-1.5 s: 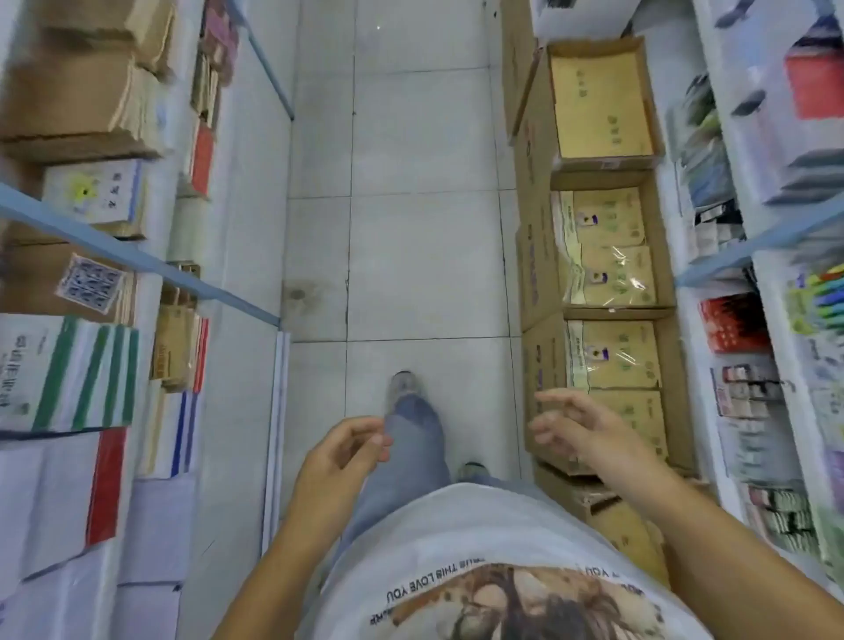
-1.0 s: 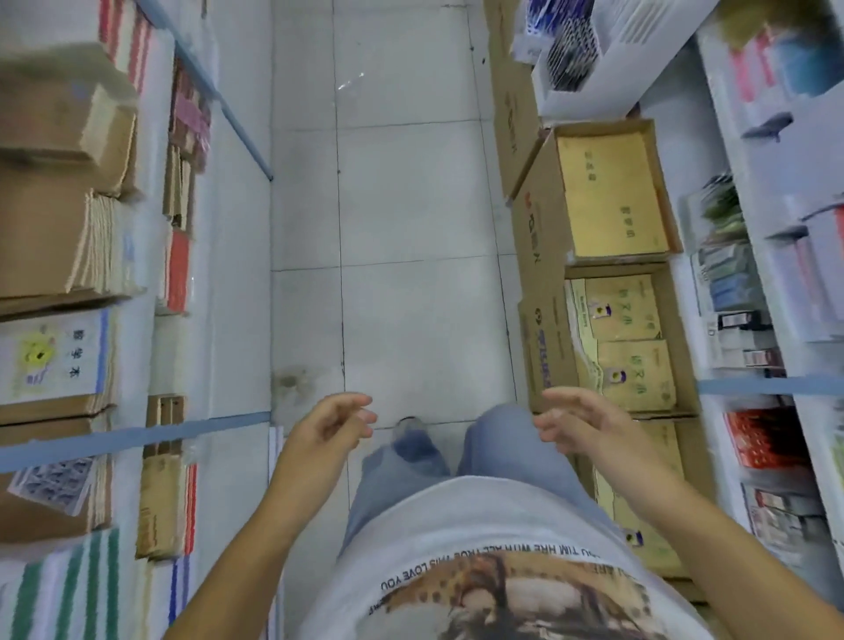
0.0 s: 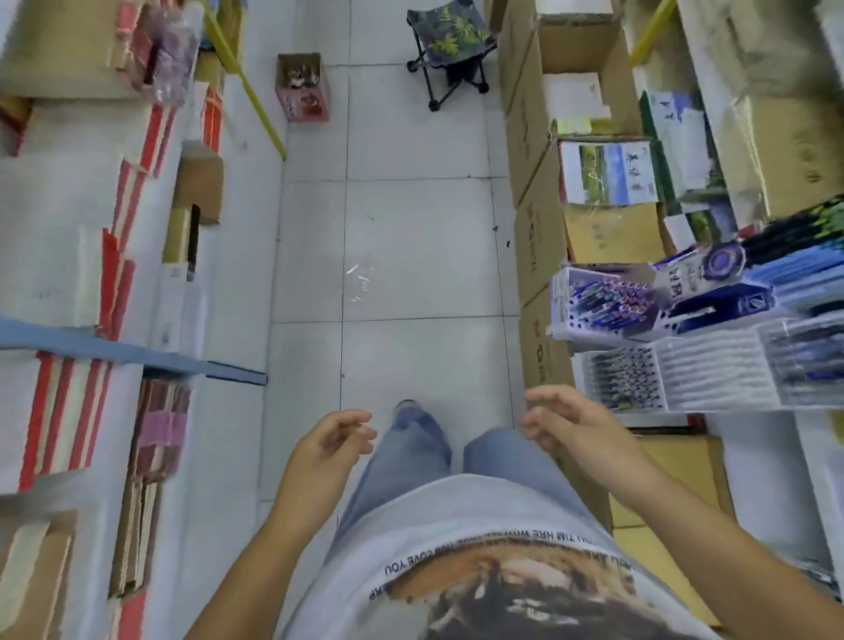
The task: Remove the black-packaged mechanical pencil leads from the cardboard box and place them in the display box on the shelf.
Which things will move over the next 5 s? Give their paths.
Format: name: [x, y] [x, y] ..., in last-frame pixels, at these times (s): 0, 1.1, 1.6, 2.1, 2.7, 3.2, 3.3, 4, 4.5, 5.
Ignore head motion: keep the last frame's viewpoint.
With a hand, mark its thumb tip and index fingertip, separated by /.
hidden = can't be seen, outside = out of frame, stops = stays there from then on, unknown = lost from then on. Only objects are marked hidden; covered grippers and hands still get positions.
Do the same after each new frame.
left hand: [361, 430]/[370, 418] outside outside outside outside [297, 56]/[292, 71] [301, 74]/[296, 91] [305, 91]/[296, 89] stops
right hand: [537, 411]/[524, 398] outside outside outside outside [293, 37]/[285, 45] [295, 57]/[286, 63] [301, 88]/[282, 90] [305, 89]/[288, 91] [294, 68]/[284, 67]

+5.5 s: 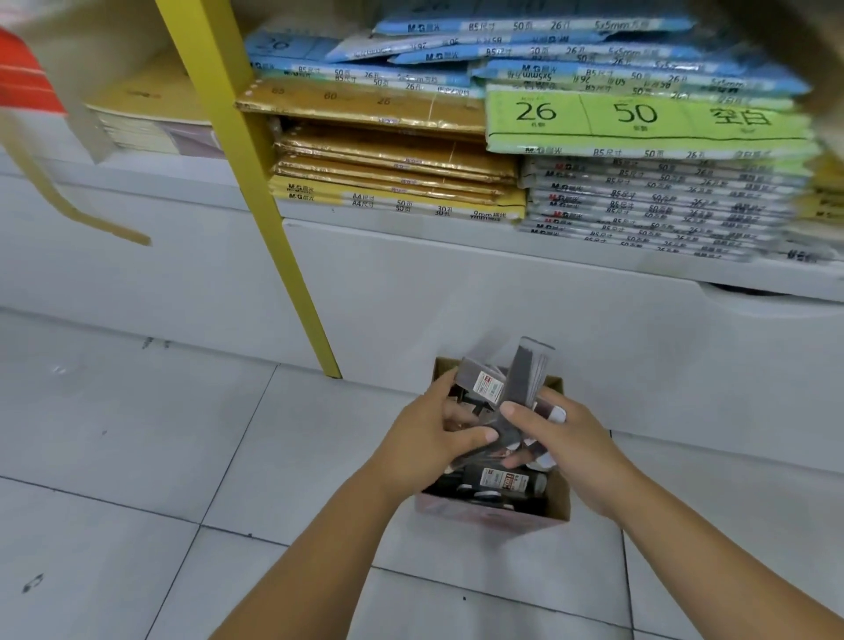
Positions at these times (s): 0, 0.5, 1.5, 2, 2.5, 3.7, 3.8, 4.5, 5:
black pencil lead case: [524, 383] [591, 211] hidden hidden hidden outside outside hidden hidden
black pencil lead case: hidden [448, 256] outside outside outside outside outside outside outside
left hand: [492, 428]/[482, 372] [445, 237]/[466, 238] outside outside outside outside outside outside outside
right hand: [503, 404]/[494, 390] [532, 255]/[522, 236] outside outside outside outside outside unknown

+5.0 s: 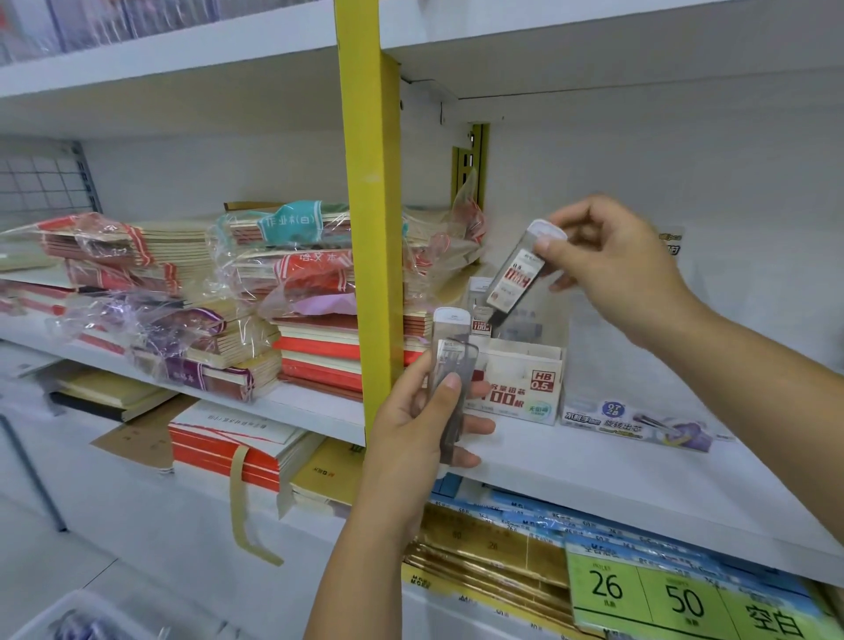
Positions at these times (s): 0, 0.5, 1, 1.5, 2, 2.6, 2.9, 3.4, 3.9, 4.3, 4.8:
black pencil lead case: [520, 274] [482, 313] [482, 290] hidden hidden hidden hidden hidden hidden hidden hidden
black pencil lead case: [448, 367] [444, 367] [471, 372] [487, 298] [483, 313] [483, 313] [483, 313] hidden hidden hidden hidden
black pencil lead case: [450, 396] [444, 398] [462, 408] [443, 389] [455, 382] [501, 400] [516, 397] [492, 286] [483, 315] stops
left hand: [456, 374]/[458, 340] [447, 376]/[458, 367] [466, 374]/[483, 362] [448, 380]/[468, 371] [458, 377]/[476, 366] [486, 416]/[463, 365] [502, 394]/[479, 348] [507, 394]/[498, 338] [511, 403]/[501, 342] [528, 526]/[528, 475] outside
right hand: [536, 238]/[546, 230] [480, 288]/[486, 274] [476, 325]/[460, 312] [493, 265]/[484, 245] [492, 283]/[483, 280] [555, 411]/[530, 374] [510, 395]/[505, 372] [493, 276]/[496, 238] [493, 296]/[479, 266] [598, 431]/[580, 411] outside

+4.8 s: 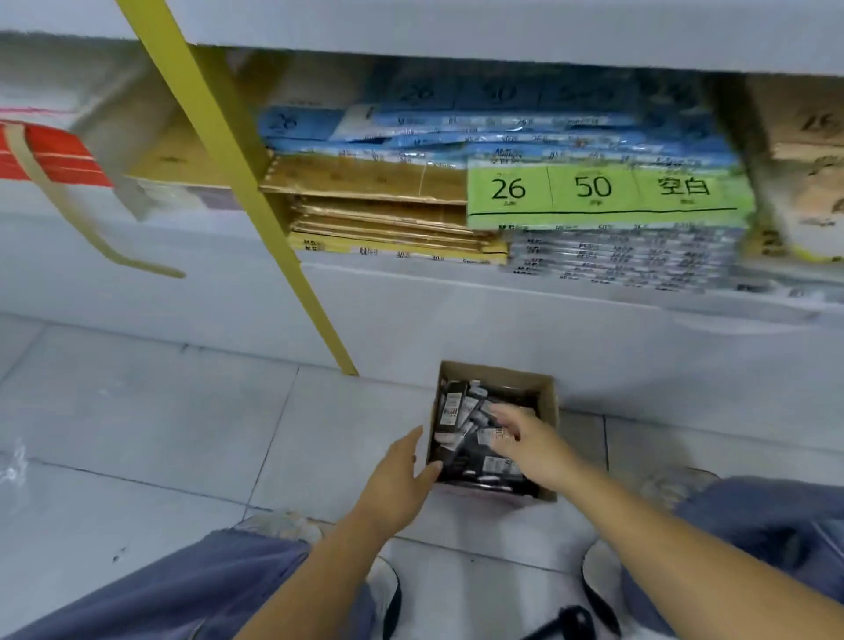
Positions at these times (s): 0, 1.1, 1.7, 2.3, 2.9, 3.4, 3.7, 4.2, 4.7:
black pencil lead case: hidden [463, 404] [513, 262] outside outside outside hidden hidden hidden
black pencil lead case: hidden hidden [482, 263] outside outside outside outside outside outside
left hand: [438, 459]/[417, 424] [433, 453]/[435, 426] [508, 290]/[514, 280] outside outside outside outside outside outside
right hand: [488, 440]/[484, 408] [451, 433]/[453, 394] [490, 290]/[482, 210] outside outside outside outside outside outside

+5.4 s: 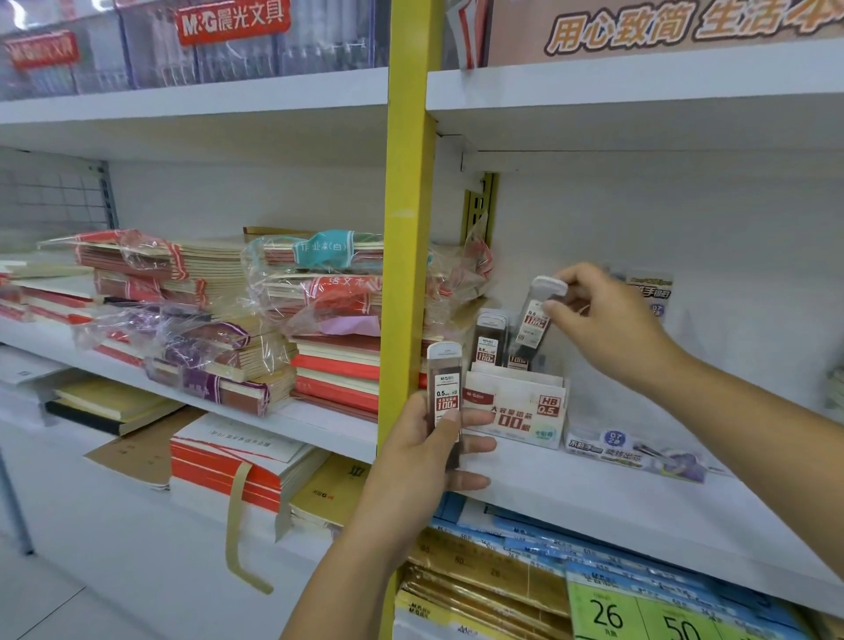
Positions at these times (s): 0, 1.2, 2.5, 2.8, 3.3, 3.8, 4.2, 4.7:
black pencil lead case: [534, 323] [522, 351] hidden hidden hidden hidden hidden hidden
black pencil lead case: [444, 400] [555, 302] [516, 346] stops
left hand: [454, 402]/[470, 386] [518, 399]/[514, 352] outside outside outside outside outside outside
right hand: [543, 303]/[543, 291] [565, 274]/[566, 258] outside outside outside outside outside outside

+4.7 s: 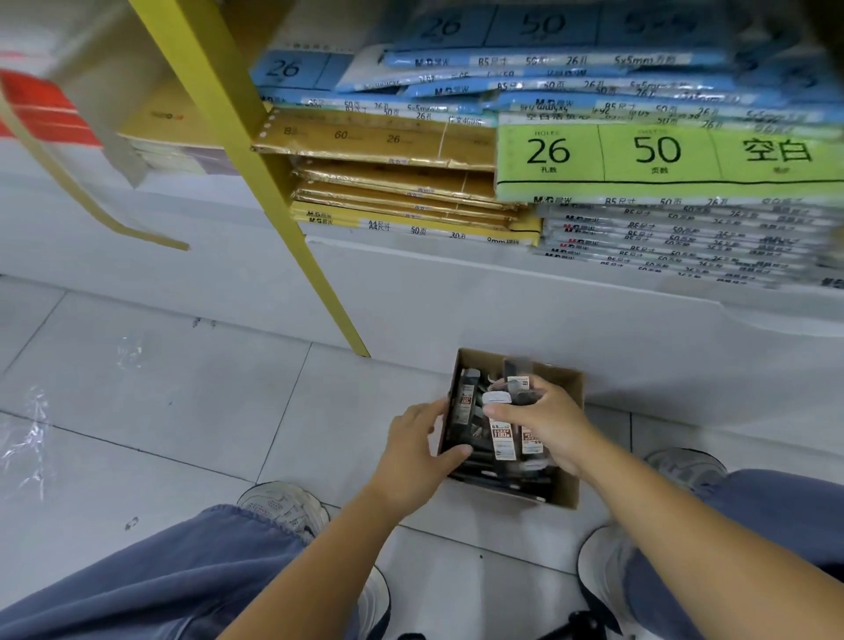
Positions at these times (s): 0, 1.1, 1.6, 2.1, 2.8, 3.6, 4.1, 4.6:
black pencil lead case: [501, 429] outside hidden outside hidden outside outside hidden
left hand: [466, 442]/[450, 395] outside unknown

